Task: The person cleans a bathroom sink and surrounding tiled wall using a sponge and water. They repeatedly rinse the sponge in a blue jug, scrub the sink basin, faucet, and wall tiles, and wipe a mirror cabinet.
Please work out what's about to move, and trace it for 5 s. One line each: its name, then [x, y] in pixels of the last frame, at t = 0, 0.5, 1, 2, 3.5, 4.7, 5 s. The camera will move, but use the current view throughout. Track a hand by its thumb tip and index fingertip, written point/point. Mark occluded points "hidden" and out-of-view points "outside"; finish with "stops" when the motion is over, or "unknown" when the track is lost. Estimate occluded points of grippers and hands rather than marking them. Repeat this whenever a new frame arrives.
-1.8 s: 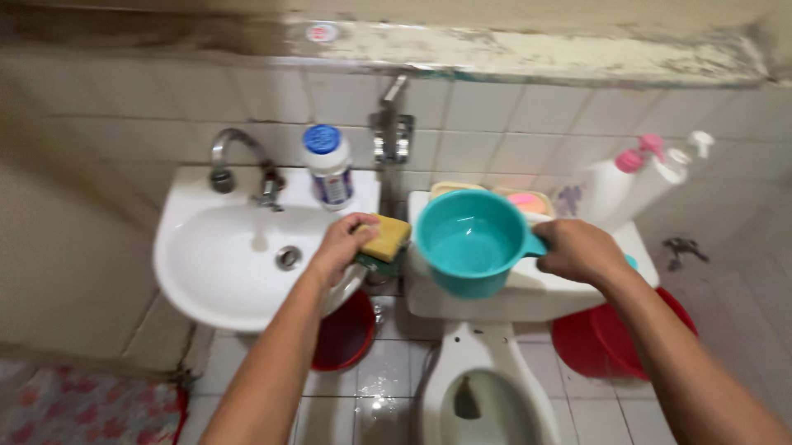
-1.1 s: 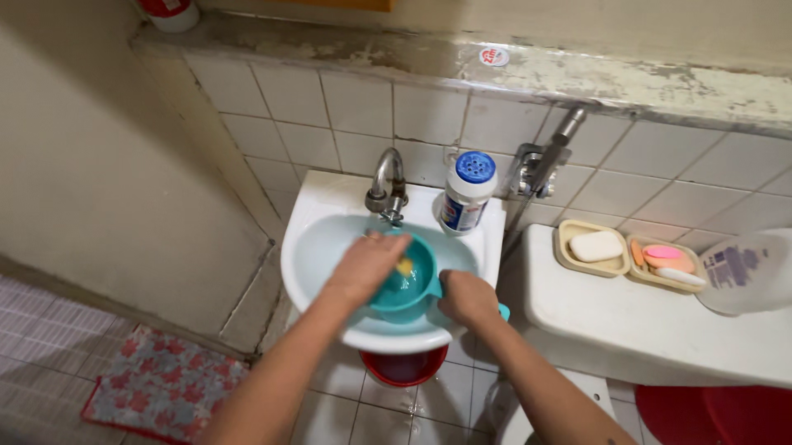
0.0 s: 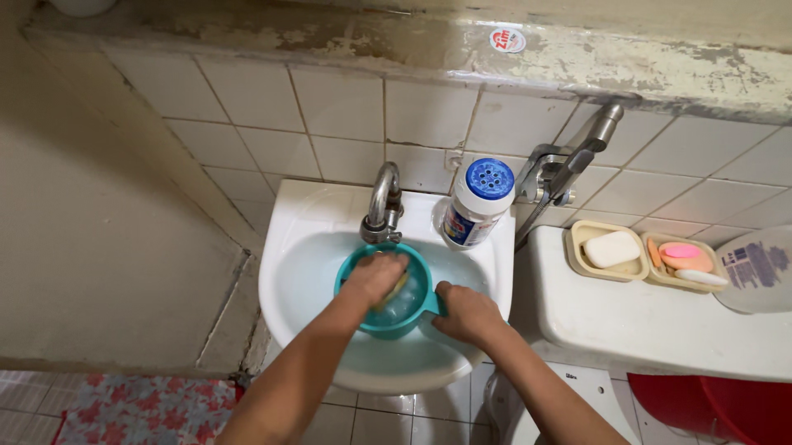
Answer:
teal plastic water dipper: [385, 293] [380, 287] [377, 285] [359, 284] stops
yellow and green sponge: [395, 288] [390, 294] [385, 300] [368, 302] [280, 250] outside outside
left hand: [401, 277]/[396, 269] [378, 298]/[383, 289] [379, 313]/[389, 295] [382, 287]/[373, 253] [309, 245]/[310, 242] [261, 11]/outside outside
right hand: [436, 322]/[440, 299] [431, 318]/[435, 293] [430, 316]/[435, 296] [425, 283]/[427, 270] [301, 263]/[295, 244] [441, 124]/[433, 117] [392, 118]/[383, 112]

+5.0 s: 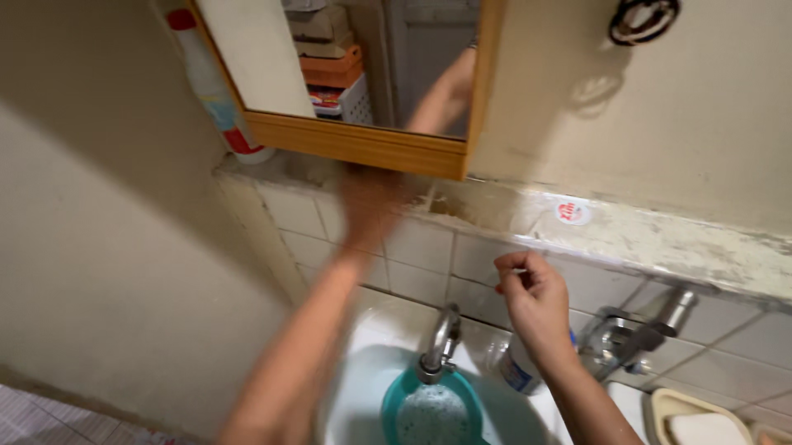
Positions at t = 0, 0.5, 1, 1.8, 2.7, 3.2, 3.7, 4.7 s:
yellow and green sponge: [379, 167] [345, 158] [527, 196] [340, 171] [367, 263] [443, 378] [465, 421] [462, 405]
left hand: [405, 176]/[405, 155] [370, 161]/[370, 143] [516, 219]/[535, 197] [353, 193]/[362, 171] [372, 263]/[364, 243] [446, 397]/[437, 375] [447, 423]/[452, 409] [466, 396]/[455, 389]
right hand: [506, 269]/[497, 263] [502, 283]/[495, 277] [519, 287]/[511, 281] [500, 287]/[493, 280] [506, 332]/[501, 327] [484, 391]/[481, 387] [488, 412]/[487, 407] [492, 422]/[482, 403]

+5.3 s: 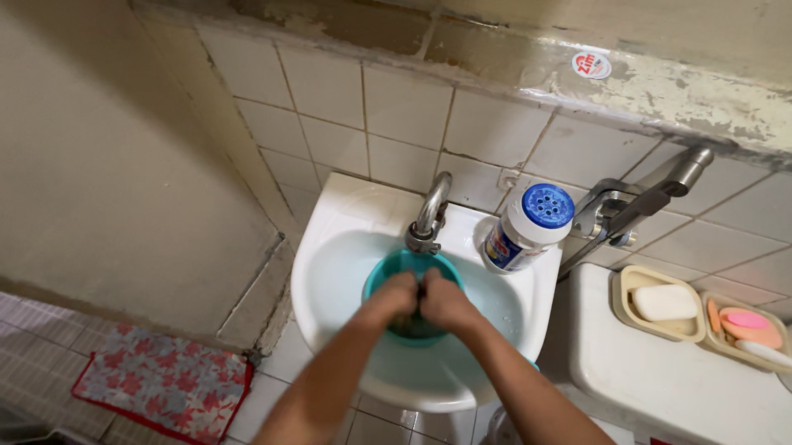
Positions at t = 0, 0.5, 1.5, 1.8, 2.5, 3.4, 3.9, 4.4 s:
teal plastic water dipper: [413, 294] [413, 294] [413, 294] [413, 294] [416, 309] [471, 348] [521, 330] [519, 375]
yellow and green sponge: [417, 310] [407, 288] [416, 291] [416, 292] [389, 268] [414, 314] [424, 305] [436, 292]
left hand: [417, 295]/[414, 289] [395, 275]/[392, 273] [409, 258]/[420, 256] [399, 254]/[399, 255] [399, 262]/[388, 243] [413, 308]/[415, 300] [446, 310]/[445, 303] [451, 290]/[432, 294]
right hand: [421, 296]/[426, 283] [411, 309]/[419, 274] [432, 249]/[417, 256] [408, 247]/[402, 246] [436, 277]/[434, 266] [457, 300]/[454, 280] [480, 320]/[483, 301] [593, 329]/[564, 316]

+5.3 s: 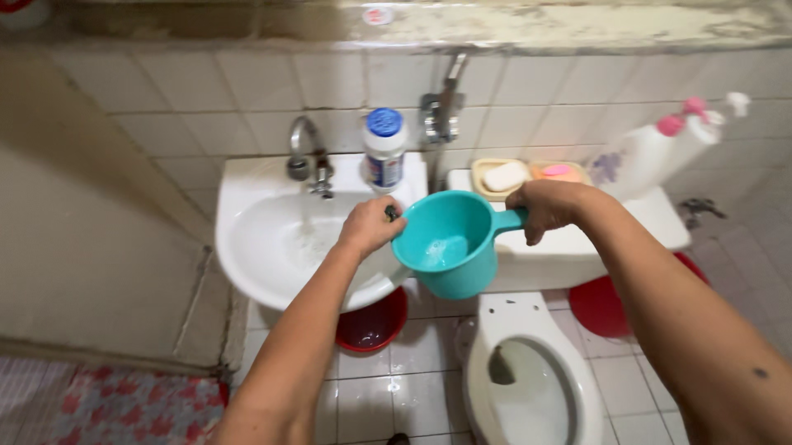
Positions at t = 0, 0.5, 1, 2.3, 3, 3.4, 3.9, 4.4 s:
teal plastic water dipper: [448, 244] [573, 291] [694, 293] [648, 289] [762, 262] [772, 246] [531, 242] [389, 244]
yellow and green sponge: [392, 214] [549, 238] [684, 281] [627, 287] [727, 244] [719, 206] [486, 206] [339, 220]
left hand: [404, 223]/[397, 216] [557, 253]/[550, 239] [693, 294]/[688, 277] [639, 284]/[622, 275] [739, 255]/[719, 233] [726, 228]/[710, 202] [490, 228]/[472, 201] [345, 243]/[330, 217]
right hand: [536, 243]/[523, 226] [668, 327]/[661, 309] [728, 337]/[735, 336] [654, 312]/[656, 317] [787, 314]/[791, 316] outside [607, 308]/[596, 296] [455, 290]/[454, 284]

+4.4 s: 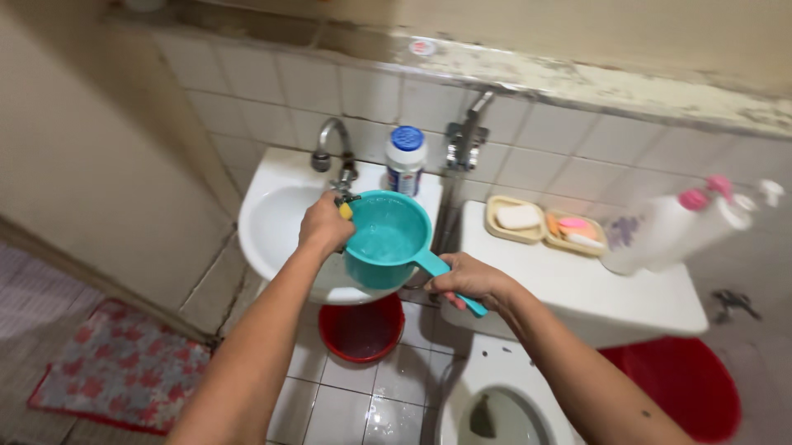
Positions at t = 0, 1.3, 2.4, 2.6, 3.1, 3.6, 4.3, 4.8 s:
teal plastic water dipper: [385, 237] [316, 242] [318, 236] [328, 240] [334, 249] stops
yellow and green sponge: [344, 206] [290, 217] [292, 213] [301, 218] [353, 244] hidden hidden [341, 247]
left hand: [344, 227]/[337, 202] [280, 227]/[290, 208] [280, 226]/[290, 205] [292, 227]/[301, 208] [346, 246]/[347, 236] [344, 257]/[347, 255] [349, 244]/[349, 250] [335, 229]/[334, 243]
right hand: [431, 289]/[432, 285] [353, 262]/[355, 254] [359, 248]/[361, 244] [365, 221]/[363, 241] [365, 243]/[369, 221] [357, 244]/[356, 230] [337, 253]/[344, 251] [337, 242]/[339, 245]

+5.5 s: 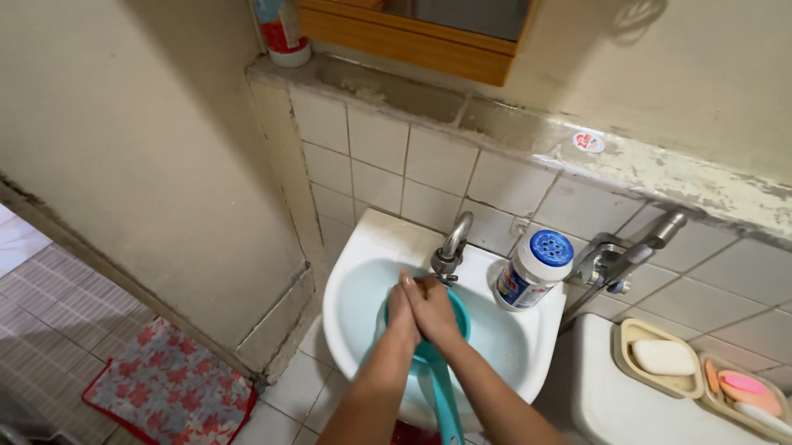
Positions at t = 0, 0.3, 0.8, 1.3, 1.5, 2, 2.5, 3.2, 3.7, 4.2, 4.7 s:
yellow and green sponge: [423, 287] [422, 290] [394, 288] [406, 161] [449, 122] [459, 98] [438, 88] [419, 155] [444, 98] [355, 64] [320, 48]
left hand: [402, 270]/[420, 278] [408, 277]/[422, 285] [377, 255]/[378, 264] [397, 151]/[371, 134] [441, 120]/[429, 107] [470, 123]/[489, 98] [426, 103]/[437, 77] [399, 146]/[390, 114] [444, 131]/[464, 84] [370, 73]/[367, 55] [334, 57]/[331, 35]
right hand: [412, 279]/[416, 285] [426, 284]/[421, 282] [395, 287]/[398, 276] [422, 146]/[428, 137] [464, 123]/[482, 104] [508, 142]/[509, 124] [488, 135]/[488, 116] [417, 161]/[427, 171] [486, 153]/[479, 161] [482, 146]/[479, 156] [430, 134]/[428, 145]

